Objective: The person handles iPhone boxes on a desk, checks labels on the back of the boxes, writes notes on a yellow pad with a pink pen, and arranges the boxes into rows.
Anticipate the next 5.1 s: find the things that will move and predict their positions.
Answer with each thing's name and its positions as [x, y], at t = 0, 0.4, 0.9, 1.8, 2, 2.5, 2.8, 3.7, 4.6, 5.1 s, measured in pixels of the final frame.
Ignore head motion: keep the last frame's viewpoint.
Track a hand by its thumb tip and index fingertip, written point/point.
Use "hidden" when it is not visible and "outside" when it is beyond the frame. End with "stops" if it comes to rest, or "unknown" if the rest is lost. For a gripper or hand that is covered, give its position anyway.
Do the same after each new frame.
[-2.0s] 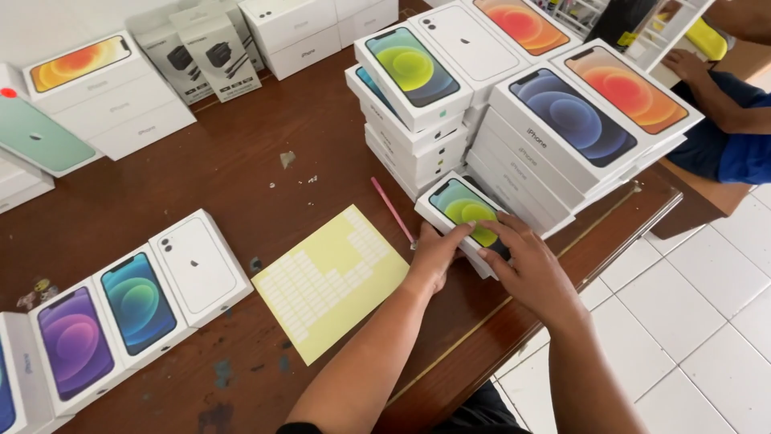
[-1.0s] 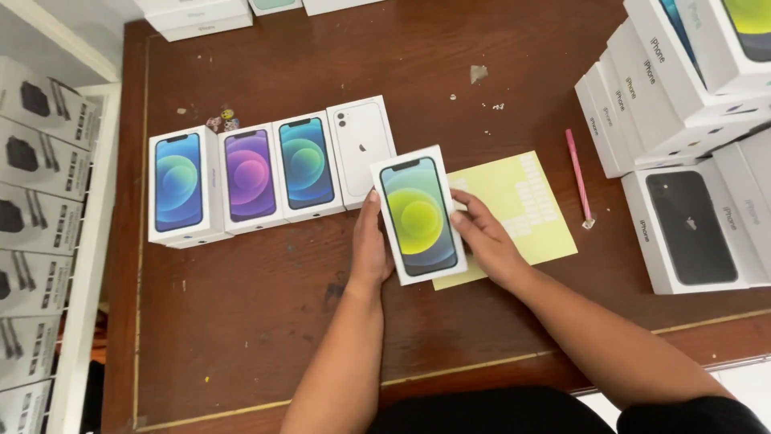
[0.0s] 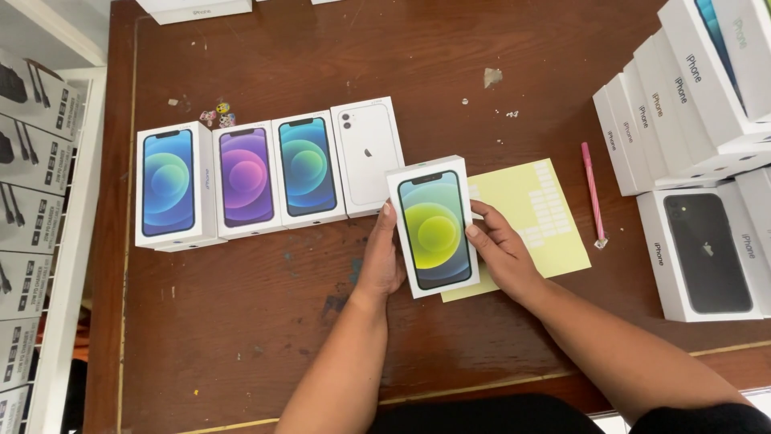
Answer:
green iPhone box: [434, 228] [434, 228] [445, 228] [456, 213] [455, 219] [453, 226] [453, 227] [451, 225] [450, 225] [449, 203]
left hand: [391, 199]/[404, 181] [392, 199]/[403, 182] [399, 208]/[416, 186] [414, 221]/[407, 185] [415, 225]/[407, 184] [416, 223]/[408, 181] [417, 223]/[410, 182] [415, 221]/[409, 179] [413, 222]/[407, 182] [353, 211]/[389, 191]
right hand: [482, 227]/[468, 206] [483, 228]/[470, 207] [487, 228]/[475, 207] [485, 226]/[473, 208] [479, 234]/[469, 218] [468, 259]/[464, 223] [467, 264]/[464, 224] [464, 263]/[463, 223] [462, 264]/[461, 223] [503, 217]/[521, 179]

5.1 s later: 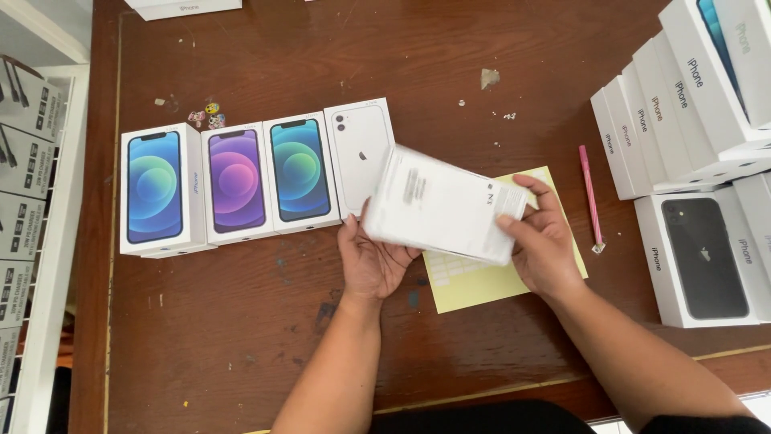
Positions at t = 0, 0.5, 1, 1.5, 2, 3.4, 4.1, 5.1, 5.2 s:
green iPhone box: [446, 206] [474, 290] [422, 210] [435, 211] [428, 215] [423, 221] [422, 230] [437, 214] [437, 214]
left hand: [347, 215]/[384, 194] [463, 297]/[475, 259] [375, 204]/[399, 188] [393, 202]/[418, 193] [387, 198]/[419, 188] [382, 211]/[412, 195] [378, 214]/[412, 199] [390, 195]/[422, 193] [391, 195]/[423, 192]
right hand: [501, 221]/[518, 182] [503, 222]/[505, 203] [467, 256]/[466, 215] [466, 240]/[467, 209] [455, 241]/[453, 223] [448, 243]/[447, 229] [451, 282]/[461, 221] [472, 265]/[479, 229] [472, 264]/[479, 228]

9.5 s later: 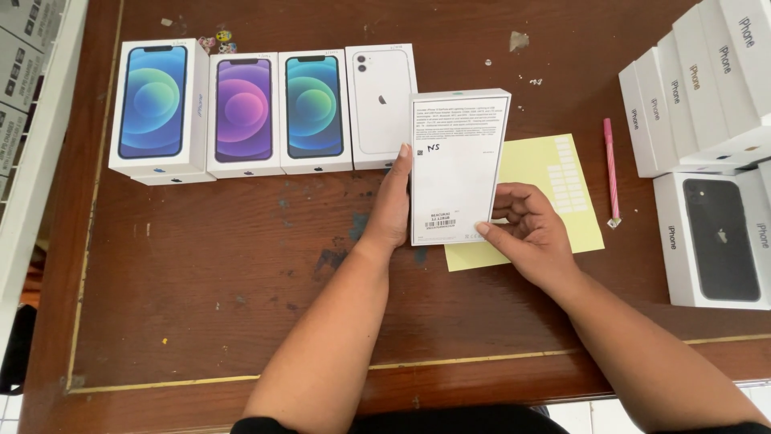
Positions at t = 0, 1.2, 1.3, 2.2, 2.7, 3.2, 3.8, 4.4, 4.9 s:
green iPhone box: [455, 168] [453, 170] [454, 169] [480, 171] [493, 199] [523, 182] [538, 180] [532, 179] [506, 182]
left hand: [415, 133]/[440, 137] [411, 138]/[438, 144] [413, 140]/[438, 144] [453, 171]/[445, 137] [490, 212]/[453, 137] [496, 210]/[465, 144] [513, 229]/[527, 193] [510, 229]/[510, 165] [502, 237]/[497, 180]
right hand: [484, 228]/[496, 193] [482, 229]/[495, 193] [482, 230]/[495, 193] [497, 229]/[530, 187] [502, 212]/[524, 181] [519, 211]/[538, 178] [545, 185]/[519, 171] [552, 172]/[519, 170] [516, 214]/[531, 183]

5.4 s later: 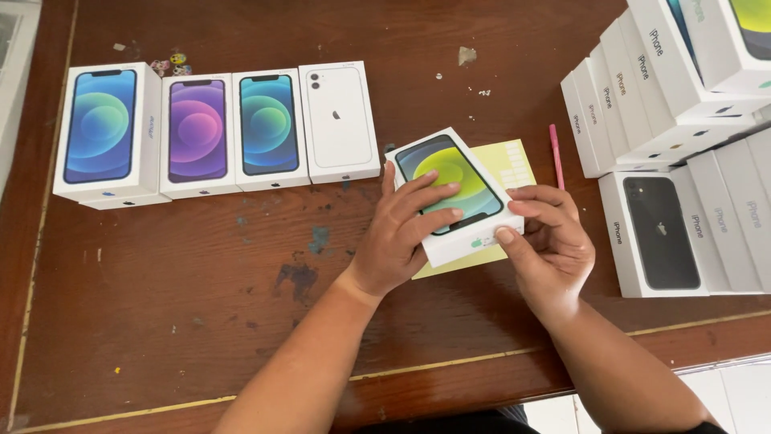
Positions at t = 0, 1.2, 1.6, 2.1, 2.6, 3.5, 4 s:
green iPhone box: [452, 197] [456, 203] [435, 199] [475, 214] [469, 211] stops
left hand: [450, 233]/[464, 215] [448, 231]/[434, 202] [466, 244]/[459, 251] [442, 213]/[430, 167] [443, 212]/[437, 184] stops
right hand: [501, 229]/[517, 206] [517, 238]/[520, 194] [464, 302]/[518, 195] [492, 250]/[508, 235] [500, 241]/[516, 220] [489, 247]/[514, 223] [481, 242]/[486, 251]

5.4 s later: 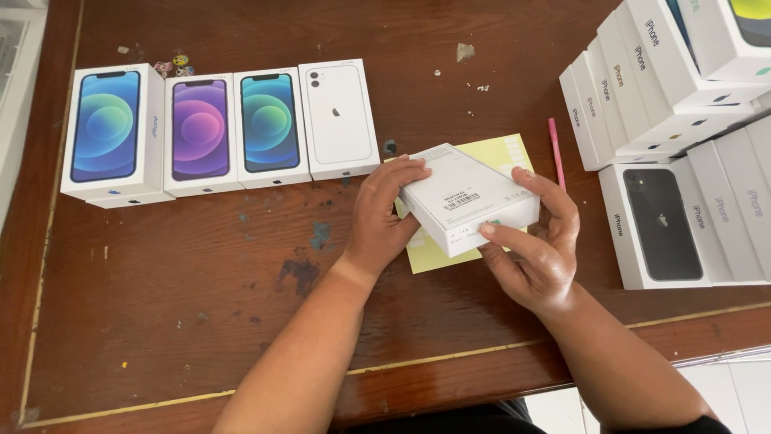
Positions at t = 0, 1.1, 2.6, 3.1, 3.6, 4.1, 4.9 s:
green iPhone box: [463, 198] [462, 196] [474, 186] [454, 181] [425, 178] [409, 167] [406, 167]
pink pen: [558, 165] [558, 165] [558, 165] [558, 165] [556, 160] [555, 156] [540, 206]
left hand: [433, 201]/[427, 173] [432, 200]/[424, 173] [416, 184]/[405, 144] [435, 205]/[417, 162] [409, 192]/[393, 153] [394, 181]/[373, 146] [390, 180]/[371, 146]
right hand: [477, 231]/[489, 227] [479, 234]/[496, 219] [501, 194]/[492, 158] [485, 191]/[487, 152] [516, 174]/[518, 143] [557, 192]/[550, 168] [505, 168]/[491, 157]

